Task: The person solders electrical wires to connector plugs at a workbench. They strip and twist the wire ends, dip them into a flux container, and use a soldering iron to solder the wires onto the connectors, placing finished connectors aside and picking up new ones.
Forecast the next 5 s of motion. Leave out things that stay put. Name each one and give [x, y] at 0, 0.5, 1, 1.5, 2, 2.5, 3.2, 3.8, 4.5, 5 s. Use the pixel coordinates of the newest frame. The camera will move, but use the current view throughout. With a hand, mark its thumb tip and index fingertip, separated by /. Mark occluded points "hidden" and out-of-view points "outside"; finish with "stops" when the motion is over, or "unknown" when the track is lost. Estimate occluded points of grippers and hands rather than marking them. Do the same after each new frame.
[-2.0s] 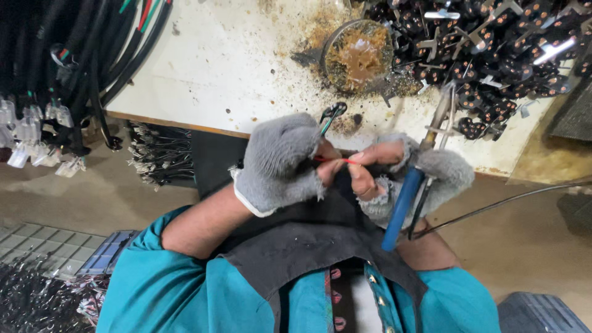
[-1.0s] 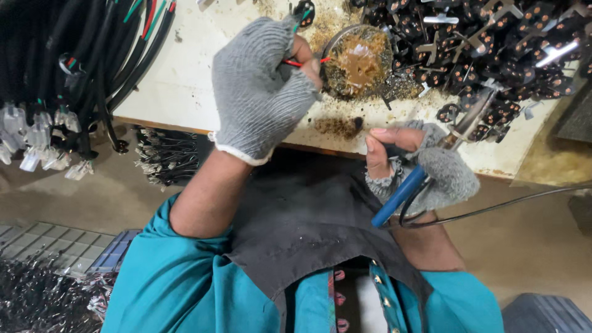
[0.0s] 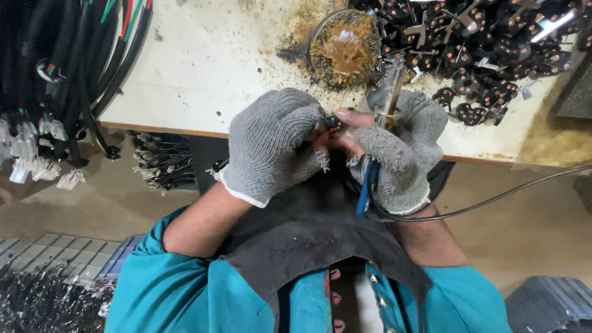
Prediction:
blue-handled soldering iron: [377, 148] [377, 147] [386, 192] [371, 188] [369, 187] [375, 183] [375, 190] [376, 188] [493, 139] [401, 163]
black cable with round connector: [316, 132] [320, 129] [323, 129] [328, 129] [329, 130] [329, 126] [331, 128] [330, 129] [330, 123] [331, 124]
round black connector with metal tab: [443, 96] [443, 96] [443, 96] [443, 96] [443, 96] [443, 96] [443, 96] [443, 96] [442, 94] [357, 139]
left hand: [322, 148]/[316, 122] [323, 143]/[321, 120] [324, 136]/[319, 120] [328, 140]/[328, 115] [327, 141]/[329, 115] [328, 138]/[327, 114] [329, 142]/[330, 115] [329, 145]/[330, 114] [327, 137]/[327, 114] [327, 136]/[328, 113]
right hand: [346, 131]/[345, 118] [342, 137]/[344, 120] [351, 192]/[363, 164] [355, 171]/[363, 179] [348, 172]/[359, 192] [363, 165]/[367, 175] [358, 177]/[372, 188] [358, 174]/[368, 191] [453, 100]/[505, 100] [375, 135]/[381, 132]

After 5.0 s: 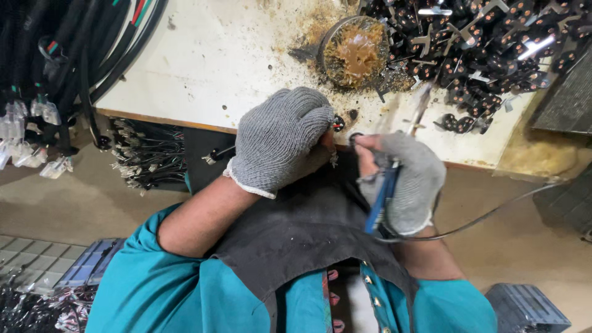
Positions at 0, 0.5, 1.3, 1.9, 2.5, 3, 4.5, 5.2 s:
blue-handled soldering iron: [394, 166] [396, 141] [390, 147] [388, 149] [402, 153] [386, 142] [380, 143] [426, 173]
black cable with round connector: [330, 126] [332, 126] [332, 127] [331, 128] [296, 143] hidden hidden hidden
round black connector with metal tab: [356, 141] [357, 117] [361, 115] [364, 113] [365, 116] [357, 119] [351, 115] [353, 114]
left hand: [325, 138]/[329, 115] [328, 136]/[326, 121] [326, 134]/[326, 118] [322, 148]/[325, 123] [292, 156]/[289, 125] [351, 42]/outside unknown
right hand: [370, 139]/[376, 136] [369, 124]/[368, 116] [359, 122]/[362, 119] [361, 131]/[354, 108] [345, 142]/[360, 121] [368, 126]/[374, 119] [350, 126]/[362, 125] [360, 178]/[362, 164]

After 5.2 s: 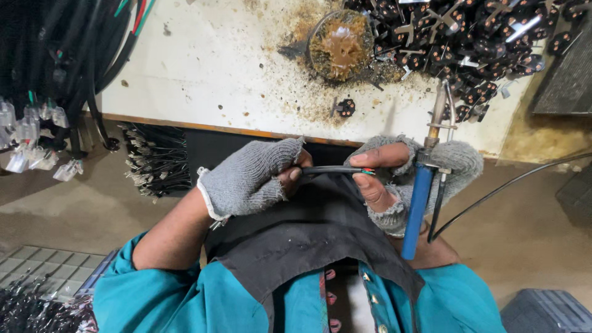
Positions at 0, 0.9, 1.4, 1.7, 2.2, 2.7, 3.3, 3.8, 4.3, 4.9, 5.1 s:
blue-handled soldering iron: [426, 166] [403, 171] [413, 173] [408, 178] [408, 178] [405, 174] [407, 173] [407, 140] [384, 137] [386, 169] [383, 180]
black cable with red and green wires: [314, 170] [315, 175] [315, 171] [313, 167] [306, 167] [303, 165] [305, 171] [275, 60] [273, 57] [314, 125] [320, 128]
left hand: [294, 178]/[298, 172] [311, 202]/[318, 162] [333, 179]/[326, 168] [331, 177]/[325, 167] [328, 181]/[321, 171] [327, 178]/[321, 167] [328, 175]/[318, 170] [303, 62]/[285, 60] [301, 63]/[284, 59] [323, 139]/[324, 120] [328, 143]/[324, 123]
right hand: [360, 174]/[362, 160] [350, 169]/[348, 162] [351, 169]/[353, 157] [347, 171]/[349, 160] [350, 169]/[352, 159] [347, 171]/[351, 157] [346, 165]/[353, 160] [365, 114]/[370, 118] [349, 127]/[368, 135] [356, 181]/[376, 143] [353, 173]/[369, 158]

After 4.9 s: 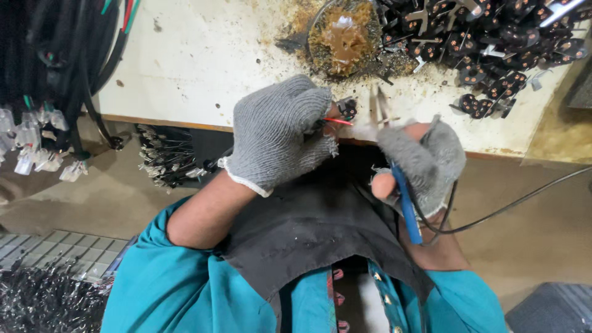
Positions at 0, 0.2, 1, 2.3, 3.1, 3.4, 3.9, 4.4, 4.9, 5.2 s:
blue-handled soldering iron: [396, 168] [394, 179] [375, 183] [390, 181] [381, 183] [383, 182] [406, 174] [423, 131] [418, 126] [425, 126]
black cable with red and green wires: [319, 121] [325, 124] [329, 127] [331, 121] [334, 122] [332, 121] [331, 120] [333, 119] [334, 120] [325, 130]
left hand: [329, 135]/[329, 117] [334, 140]/[329, 119] [336, 141]/[329, 113] [337, 135]/[334, 108] [339, 137]/[335, 108] [340, 135]/[335, 107] [338, 132]/[335, 110] [338, 130]/[332, 109] [340, 132]/[334, 109] [341, 144]/[339, 116]
right hand: [364, 182]/[386, 139] [361, 171]/[379, 155] [362, 159]/[370, 185] [366, 164]/[368, 152] [363, 167]/[371, 165] [364, 167]/[375, 178] [391, 144]/[407, 146] [371, 125]/[409, 105] [358, 131]/[396, 107] [359, 116]/[382, 112]

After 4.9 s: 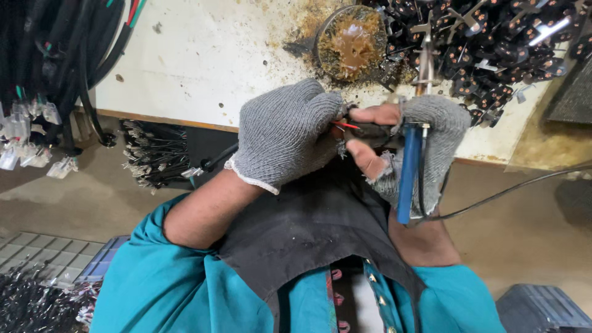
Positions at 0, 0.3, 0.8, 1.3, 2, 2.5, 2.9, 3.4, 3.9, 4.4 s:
blue-handled soldering iron: [415, 131] [420, 132] [414, 136] [412, 136] [431, 141] [426, 146] [421, 142] [407, 161] [379, 143] [378, 144]
black cable with red and green wires: [334, 124] [325, 133] [319, 131] [319, 139] [276, 73] [275, 57] [274, 49] [308, 155] [315, 123] [320, 120]
round black connector with metal tab: [351, 111] [350, 111] [346, 98] [347, 99] [296, 8] [298, 3] [297, 2] [364, 141] [338, 116] [334, 113]
left hand: [338, 136]/[334, 113] [341, 147]/[341, 120] [337, 135]/[331, 130] [328, 152]/[326, 138] [311, 81]/[295, 86] [307, 58]/[292, 57] [306, 55]/[290, 53] [328, 176]/[321, 170] [316, 136]/[312, 123] [322, 134]/[315, 119]
right hand: [358, 135]/[395, 113] [358, 120]/[381, 118] [347, 146]/[388, 113] [352, 134]/[393, 118] [364, 140]/[397, 132] [361, 146]/[420, 130] [359, 140]/[419, 134] [340, 143]/[359, 121] [344, 127]/[351, 120] [345, 128]/[347, 112]

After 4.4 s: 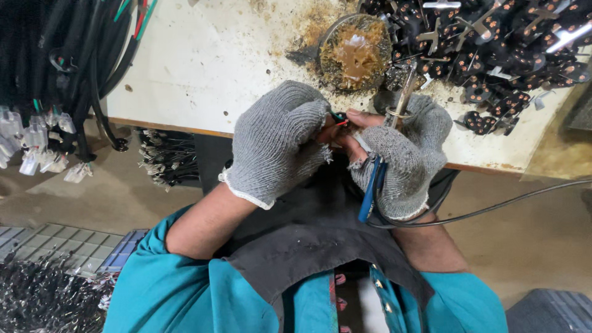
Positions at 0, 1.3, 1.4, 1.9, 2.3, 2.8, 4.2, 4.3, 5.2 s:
blue-handled soldering iron: [385, 150] [376, 188] [374, 187] [379, 186] [391, 194] [374, 192] [492, 120] [493, 108] [408, 155]
black cable with red and green wires: [326, 126] [332, 129] [331, 128] [334, 126] stops
round black connector with metal tab: hidden hidden hidden hidden hidden hidden [440, 82] [439, 77] [365, 119]
left hand: [328, 140]/[320, 125] [337, 133]/[329, 118] [338, 133]/[330, 118] [339, 130]/[333, 112] [338, 133]/[333, 112] [340, 135]/[334, 116] [334, 134]/[328, 122] [337, 130]/[330, 118] [336, 129]/[329, 117]
right hand: [352, 133]/[353, 117] [360, 174]/[368, 174] [360, 169]/[367, 186] [364, 180]/[372, 169] [370, 179]/[376, 161] [359, 184]/[368, 185] [450, 86]/[509, 82] [446, 80]/[501, 72] [386, 142]/[385, 140]

